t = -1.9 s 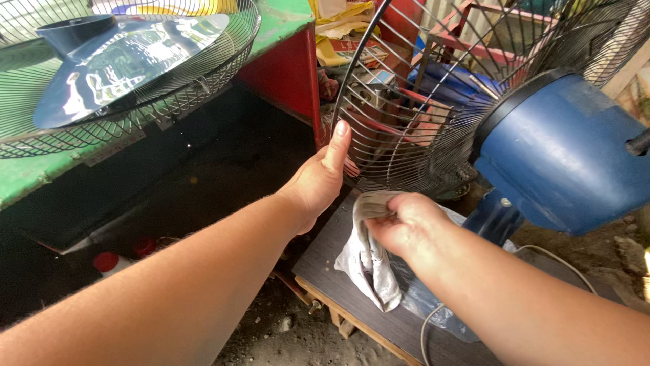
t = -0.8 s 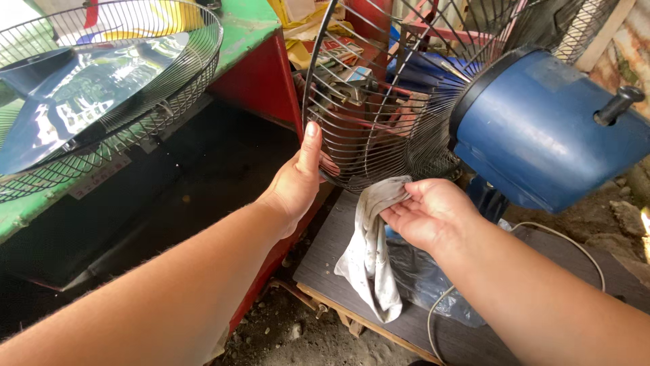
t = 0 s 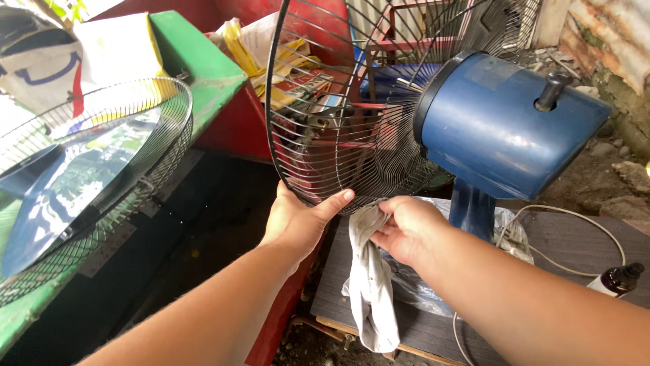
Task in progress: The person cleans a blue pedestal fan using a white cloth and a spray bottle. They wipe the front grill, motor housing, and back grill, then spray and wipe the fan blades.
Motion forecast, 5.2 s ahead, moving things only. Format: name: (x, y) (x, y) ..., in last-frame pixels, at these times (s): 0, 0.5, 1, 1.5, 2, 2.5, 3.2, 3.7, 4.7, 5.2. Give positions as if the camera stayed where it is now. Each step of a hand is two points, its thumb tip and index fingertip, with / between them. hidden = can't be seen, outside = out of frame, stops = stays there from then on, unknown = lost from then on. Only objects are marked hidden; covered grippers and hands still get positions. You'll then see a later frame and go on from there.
white cloth: (371, 280) (366, 285) (379, 270) (377, 276) (386, 261) (388, 256) (381, 273) (389, 256) (382, 267) (398, 248)
blue fan with rear wire grill: (457, 117) (460, 111) (464, 115) (465, 113) (467, 109) (464, 114) (459, 121) (458, 120) (457, 122) (462, 120)
left hand: (350, 193)/(311, 176) (352, 191)/(309, 172) (353, 191)/(313, 173) (358, 186)/(313, 169) (357, 183)/(307, 169) (368, 196)/(325, 186) (367, 185)/(320, 180) (369, 188)/(322, 181) (367, 188)/(320, 179) (373, 190)/(316, 187)
right hand: (385, 204)/(378, 204) (364, 220)/(358, 219) (405, 189)/(397, 187) (384, 210)/(377, 206) (402, 191)/(394, 187) (407, 180)/(401, 178) (375, 204)/(370, 198) (407, 190)/(403, 184) (394, 205)/(389, 200) (422, 179)/(418, 173)

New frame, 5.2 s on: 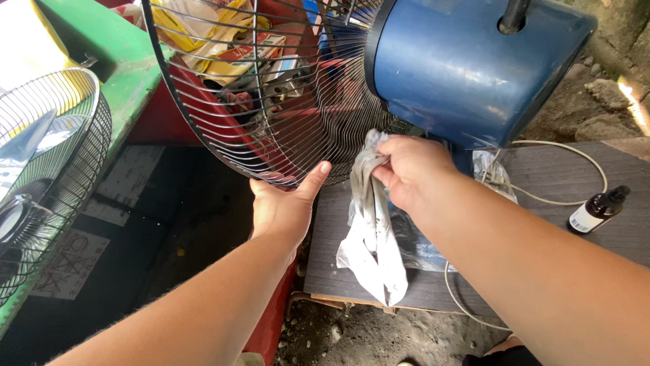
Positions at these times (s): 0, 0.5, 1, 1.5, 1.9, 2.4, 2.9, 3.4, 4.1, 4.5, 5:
white cloth: (371, 222) (372, 238) (366, 246) (367, 232) (371, 239) (368, 232) (373, 226) (364, 218) (367, 238) (397, 248) (401, 233)
blue fan with rear wire grill: (414, 66) (410, 54) (397, 61) (407, 57) (391, 57) (387, 60) (388, 64) (380, 59) stops
left hand: (328, 167)/(269, 172) (328, 165)/(271, 174) (326, 169)/(262, 175) (328, 169)/(268, 176) (324, 165)/(271, 173) (320, 168)/(266, 179) (321, 172)/(261, 186) (338, 215)/(330, 223) (319, 159)/(358, 160) (332, 185)/(368, 184) (366, 177)/(387, 187)
right hand: (385, 142)/(380, 136) (393, 180)/(376, 176) (395, 150)/(352, 158) (411, 134)/(377, 153) (406, 136)/(358, 143) (412, 140)/(382, 145) (402, 132)/(396, 125) (380, 140)/(357, 143) (387, 163)/(367, 184) (392, 199)/(379, 202) (379, 171)/(379, 167)

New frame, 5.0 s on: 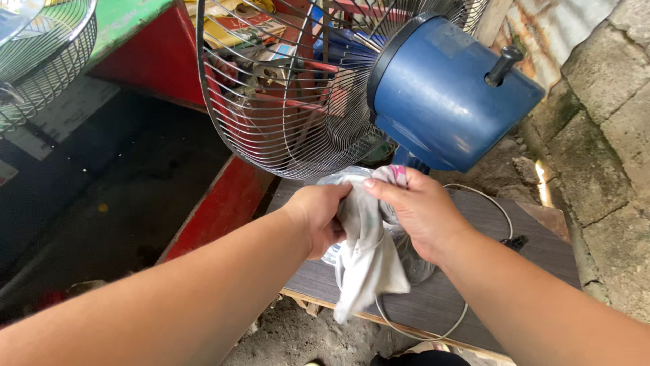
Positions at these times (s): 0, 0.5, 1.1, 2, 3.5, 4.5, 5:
white cloth: (366, 239) (353, 240) (339, 210) (338, 216) (319, 216) (312, 178) (322, 206)
blue fan with rear wire grill: (406, 86) (407, 89) (384, 99) (379, 98) (391, 87) (399, 84) (392, 86)
left hand: (348, 183)/(362, 197) (316, 176)/(271, 170) (302, 153)/(246, 137) (299, 158)/(246, 142) (298, 155)/(238, 144) (293, 152)/(234, 142) (292, 147)/(233, 139)
right hand: (366, 180)/(366, 177) (373, 185)/(365, 182) (379, 164)/(373, 157) (368, 154)/(363, 146) (336, 160)/(361, 120) (324, 101)/(319, 68) (333, 181)/(330, 136)

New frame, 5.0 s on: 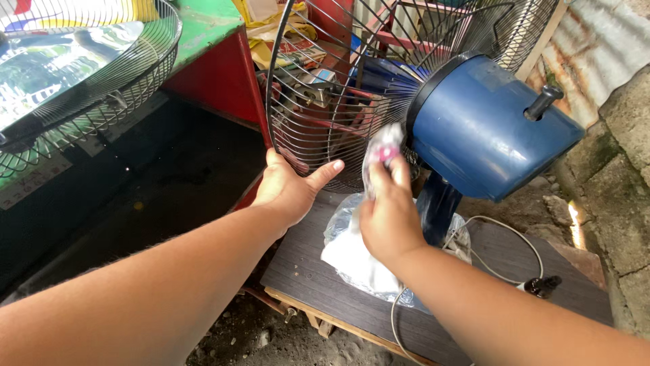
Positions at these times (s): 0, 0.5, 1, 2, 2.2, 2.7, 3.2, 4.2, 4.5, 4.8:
white cloth: (361, 224) (350, 230) (396, 181) (354, 208) (348, 198) (363, 202) (366, 211) (348, 211) (362, 228) (367, 220)
blue fan with rear wire grill: (447, 120) (448, 121) (521, 135) (451, 122) (455, 124) (451, 119) (456, 122) stops
left hand: (341, 166)/(284, 154) (343, 167)/(284, 153) (341, 165)/(284, 153) (346, 168)/(286, 156) (345, 167)/(289, 157) (345, 167)/(288, 157) (345, 167)/(295, 157) (286, 48)/(297, 108) (274, 46)/(294, 101) (274, 41)/(301, 97)
right hand: (373, 201)/(375, 160) (381, 161)/(372, 160) (448, 94)/(440, 70) (381, 155)/(374, 139) (391, 137)/(407, 101) (387, 149)/(390, 126) (389, 135)/(399, 102) (377, 164)/(402, 127) (389, 152)/(394, 125) (390, 156)/(377, 143)

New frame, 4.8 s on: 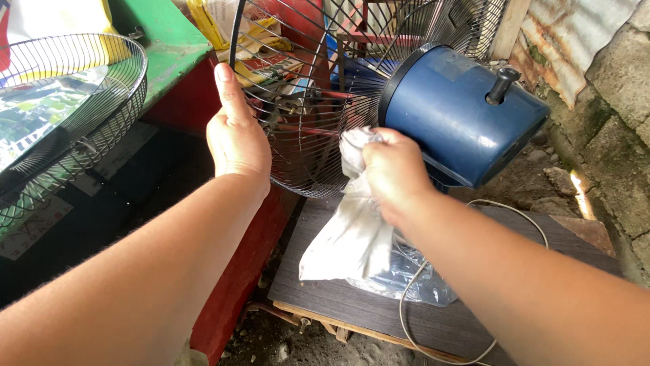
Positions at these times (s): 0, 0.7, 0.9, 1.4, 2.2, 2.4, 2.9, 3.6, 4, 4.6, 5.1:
white cloth: (351, 219) (341, 216) (348, 226) (343, 218) (328, 195) (357, 200) (326, 195) (357, 191) (345, 180) (339, 181) (514, 147)
blue fan with rear wire grill: (416, 107) (417, 107) (413, 104) (413, 106) (414, 103) (423, 105) (418, 105) (443, 103) (427, 100) (423, 100) (400, 107)
left hand: (220, 67)/(263, 113) (220, 64)/(254, 124) (221, 63)/(262, 119) (221, 62)/(261, 114) (220, 67)/(262, 113) (218, 64)/(261, 112) (220, 68)/(262, 117) (219, 66)/(264, 113) (222, 68)/(262, 121) (218, 68)/(260, 117) (227, 175)/(244, 191)
right hand: (361, 152)/(347, 141) (357, 153)/(344, 132) (371, 169)/(374, 141) (363, 172)/(361, 149) (354, 147)/(344, 119) (375, 139)/(367, 109) (351, 140)/(344, 109) (375, 118)/(373, 85) (357, 117)/(346, 95) (345, 123)/(337, 97) outside

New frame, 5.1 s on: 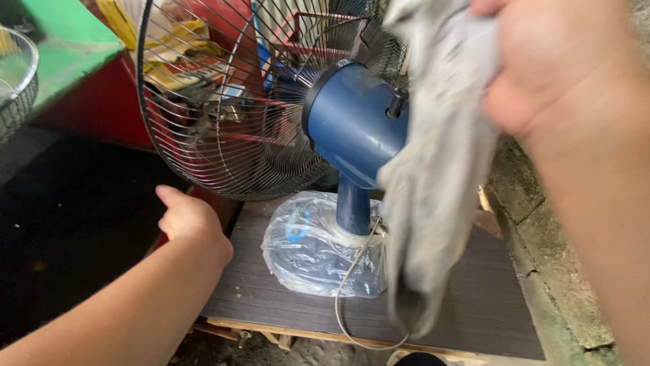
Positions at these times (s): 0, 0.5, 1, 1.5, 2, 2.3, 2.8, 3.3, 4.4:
white cloth: (437, 153) (432, 160) (404, 214) (398, 204) (400, 213) (380, 218) (405, 222) (399, 238) (309, 214)
blue fan with rear wire grill: (340, 117) (352, 123) (359, 111) (367, 121) (337, 130) (323, 128) (309, 132) (312, 133) (336, 117)
left hand: (164, 187)/(185, 204) (354, 100)/(344, 146) (368, 100)/(339, 144) (354, 111)/(340, 140) (319, 150)/(334, 151) (323, 165)/(337, 167) (346, 195)/(345, 194) (363, 190)/(359, 192) (345, 187)/(348, 190)
right hand: (471, 23)/(467, 10) (403, 58)/(372, 84) (416, 144)/(389, 148) (409, 160)/(385, 161) (365, 181)/(353, 170) (360, 227)/(349, 198) (353, 190)/(343, 187) (366, 229)/(366, 210) (329, 200)/(341, 185)

